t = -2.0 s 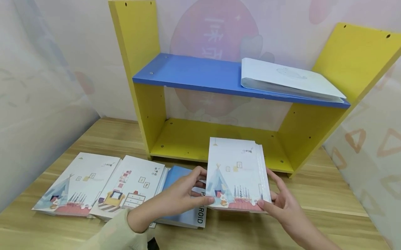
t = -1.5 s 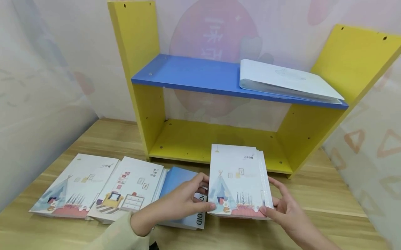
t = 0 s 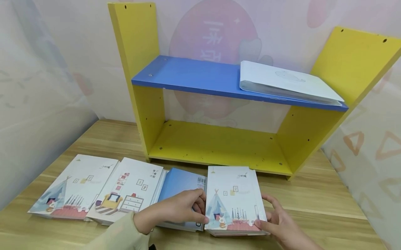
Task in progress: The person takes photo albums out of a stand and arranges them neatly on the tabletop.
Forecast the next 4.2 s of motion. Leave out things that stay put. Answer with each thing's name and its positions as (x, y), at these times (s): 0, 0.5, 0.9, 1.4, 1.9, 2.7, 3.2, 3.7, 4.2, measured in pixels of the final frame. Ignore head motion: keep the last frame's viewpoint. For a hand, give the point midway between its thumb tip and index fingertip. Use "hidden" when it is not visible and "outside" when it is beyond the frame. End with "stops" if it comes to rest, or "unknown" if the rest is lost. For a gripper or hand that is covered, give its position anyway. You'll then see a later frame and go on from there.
left hand: (202, 214) (202, 215) (202, 215) (203, 215) (203, 215) (202, 210) (197, 204) (198, 175) unknown
right hand: (253, 205) (250, 207) (251, 210) (251, 214) (254, 214) (259, 215) (268, 196) (290, 171) unknown

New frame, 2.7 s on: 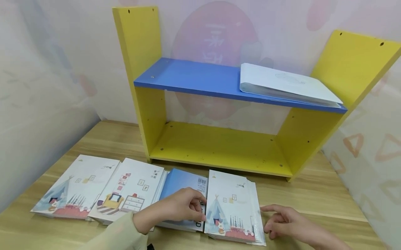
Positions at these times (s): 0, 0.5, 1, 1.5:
left hand: (202, 211) (197, 204) (199, 175) unknown
right hand: (259, 216) (268, 197) (290, 172) unknown

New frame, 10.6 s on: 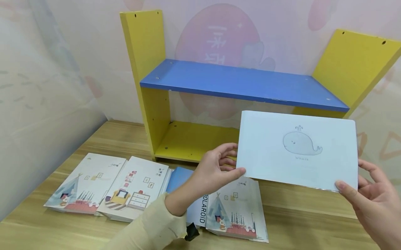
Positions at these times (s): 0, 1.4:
pale blue whale photo album: (297, 150) (312, 169)
left hand: (236, 158) (255, 178)
right hand: (337, 171) (353, 184)

